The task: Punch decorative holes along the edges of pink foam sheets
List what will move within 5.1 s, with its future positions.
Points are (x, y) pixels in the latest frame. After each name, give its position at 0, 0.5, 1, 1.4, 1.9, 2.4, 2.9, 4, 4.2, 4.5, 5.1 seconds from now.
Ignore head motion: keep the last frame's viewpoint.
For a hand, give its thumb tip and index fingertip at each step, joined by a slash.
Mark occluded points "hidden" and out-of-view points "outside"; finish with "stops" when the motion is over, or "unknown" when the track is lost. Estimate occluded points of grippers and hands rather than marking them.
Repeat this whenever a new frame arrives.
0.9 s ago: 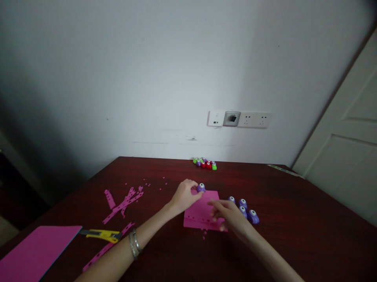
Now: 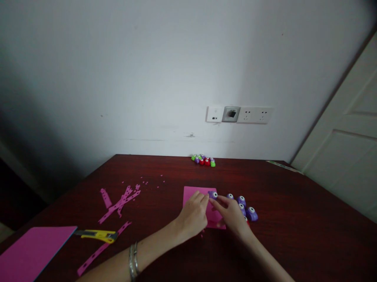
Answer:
purple craft punch: (213, 196) (214, 198) (219, 216) (221, 216) (221, 216) (223, 215) (224, 213) (225, 213) (225, 214) (225, 214) (217, 219)
small pink foam sheet with punched holes: (209, 211) (209, 211) (209, 211) (199, 206) (200, 202) (199, 196) (201, 196) (203, 199) (203, 200) (204, 203) (201, 207)
left hand: (201, 209)/(212, 200) (198, 201)/(210, 200) (193, 208)/(193, 197) (193, 209)/(192, 196) (191, 200)/(188, 198) (192, 195)/(189, 198) (195, 196)/(193, 199) (195, 198)/(193, 200) (196, 198)/(193, 201) (197, 200)/(192, 202) (194, 204)/(187, 204)
right hand: (210, 198)/(209, 200) (213, 200)/(214, 206) (221, 224)/(218, 217) (222, 223)/(220, 218) (222, 223)/(223, 224) (223, 221)/(224, 223) (223, 218)/(226, 221) (224, 217)/(229, 222) (224, 217)/(229, 222) (223, 219)/(228, 223) (218, 224)/(222, 229)

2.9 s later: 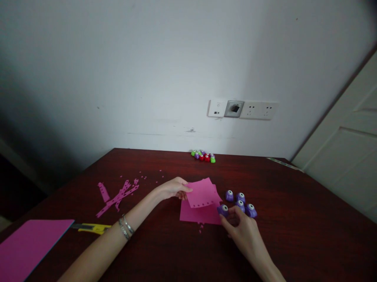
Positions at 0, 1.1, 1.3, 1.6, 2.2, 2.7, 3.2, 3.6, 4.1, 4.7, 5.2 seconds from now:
purple craft punch: (223, 210) (225, 210) (225, 210) (224, 211) (216, 216) stops
small pink foam sheet with punched holes: (201, 193) (203, 196) (203, 197) (204, 200) (200, 203) (199, 203) (199, 207) stops
left hand: (194, 192)/(192, 194) (194, 194)/(192, 196) (195, 194)/(192, 196) (196, 196)/(191, 198) (193, 200)/(186, 200) (190, 197)/(188, 187) (200, 212)/(209, 202) (198, 208)/(209, 203) (205, 191)/(205, 193) (223, 215)/(211, 220) (219, 218)/(205, 218)
right hand: (222, 215)/(225, 217) (223, 214)/(227, 218) (223, 214)/(228, 218) (222, 215)/(226, 219) (216, 220)/(220, 225) (215, 220)/(220, 225) (214, 223)/(220, 226) (215, 223)/(219, 225) (217, 212)/(221, 217) (212, 211)/(220, 223) (210, 209)/(227, 227)

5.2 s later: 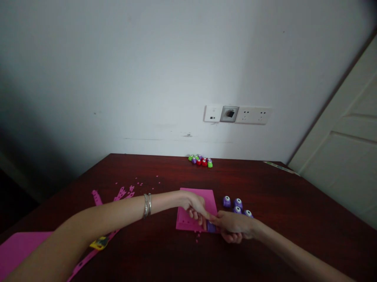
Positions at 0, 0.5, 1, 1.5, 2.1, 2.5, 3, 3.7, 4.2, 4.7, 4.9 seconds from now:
purple craft punch: (211, 226) (211, 226) (210, 226) (210, 223) (216, 232) (259, 203) (252, 209) stops
small pink foam sheet with punched holes: (192, 217) (192, 217) (192, 217) (192, 217) (192, 217) (192, 217) (192, 217) (194, 215) (196, 212) (196, 212) (199, 209)
left hand: (216, 227)/(202, 226) (217, 227)/(202, 225) (203, 214)/(198, 208) (195, 217)/(193, 208) (195, 217)/(193, 208) (196, 217)/(193, 208) (196, 218)/(193, 208) (183, 196)/(182, 195) (184, 173)/(186, 171) (190, 160)/(188, 158) (191, 159)/(189, 157)

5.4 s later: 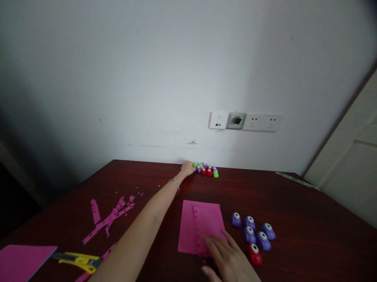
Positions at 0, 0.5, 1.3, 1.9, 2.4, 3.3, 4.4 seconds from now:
green craft punch: (195, 166) (195, 165) (201, 186) (208, 218) (217, 222) (216, 237) (209, 253)
small pink foam sheet with punched holes: (208, 228) (208, 227) (208, 233) (210, 238) (210, 238) (210, 238) (208, 226)
left hand: (195, 169)/(193, 168) (195, 169)/(193, 170) (199, 187)/(199, 184) (207, 217)/(207, 212) (204, 225)/(219, 212) (192, 207)/(202, 210) (198, 216)/(198, 216)
right hand: (204, 269)/(203, 241) (203, 271)/(201, 238) (224, 243)/(214, 230) (217, 230)/(212, 214) (216, 222)/(215, 205) (215, 234)/(214, 220) (214, 258)/(208, 241)

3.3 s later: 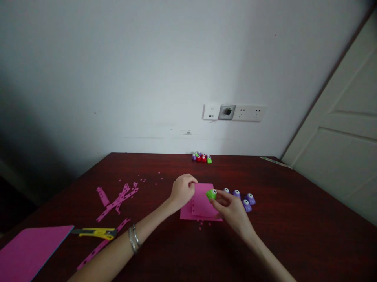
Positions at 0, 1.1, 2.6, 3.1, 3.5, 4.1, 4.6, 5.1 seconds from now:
green craft punch: (211, 194) (206, 211) (211, 210) (208, 212) (204, 213) stops
small pink foam sheet with punched holes: (204, 203) (204, 199) (204, 191) (205, 194) (205, 198) stops
left hand: (191, 185)/(199, 187) (196, 193)/(195, 193) (197, 190)/(194, 191) (199, 193)/(195, 194) (199, 195)/(196, 196) (197, 194)/(194, 197) (195, 195)/(194, 193) (196, 205)/(200, 191)
right hand: (209, 200)/(209, 193) (209, 218)/(204, 208) (211, 213)/(210, 210) (209, 216)/(210, 215) (206, 217)/(207, 216) (206, 215)/(208, 215) (203, 215)/(206, 213) (205, 217)/(204, 213)

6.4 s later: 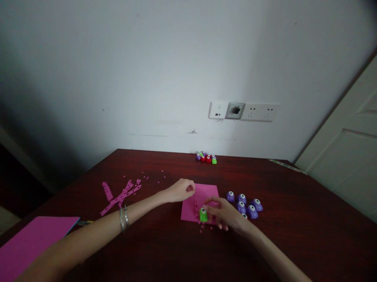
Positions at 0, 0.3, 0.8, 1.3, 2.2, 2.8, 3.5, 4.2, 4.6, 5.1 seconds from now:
green craft punch: (203, 215) (203, 215) (203, 216) (203, 214) (203, 215) (203, 216) (203, 215) (244, 231) (267, 233) (259, 229)
left hand: (195, 194)/(195, 196) (203, 199)/(196, 205) (210, 212)/(197, 217) (210, 211)/(194, 211) (209, 213)/(192, 210) (199, 199)/(197, 196) (199, 208)/(197, 197) stops
right hand: (203, 207)/(204, 207) (203, 204)/(204, 207) (199, 207)/(202, 210) (198, 205)/(201, 211) (198, 206)/(202, 211) (201, 209)/(202, 210) (201, 215)/(207, 219) (242, 233)/(245, 240) (264, 235)/(268, 239) (260, 232)/(265, 236)

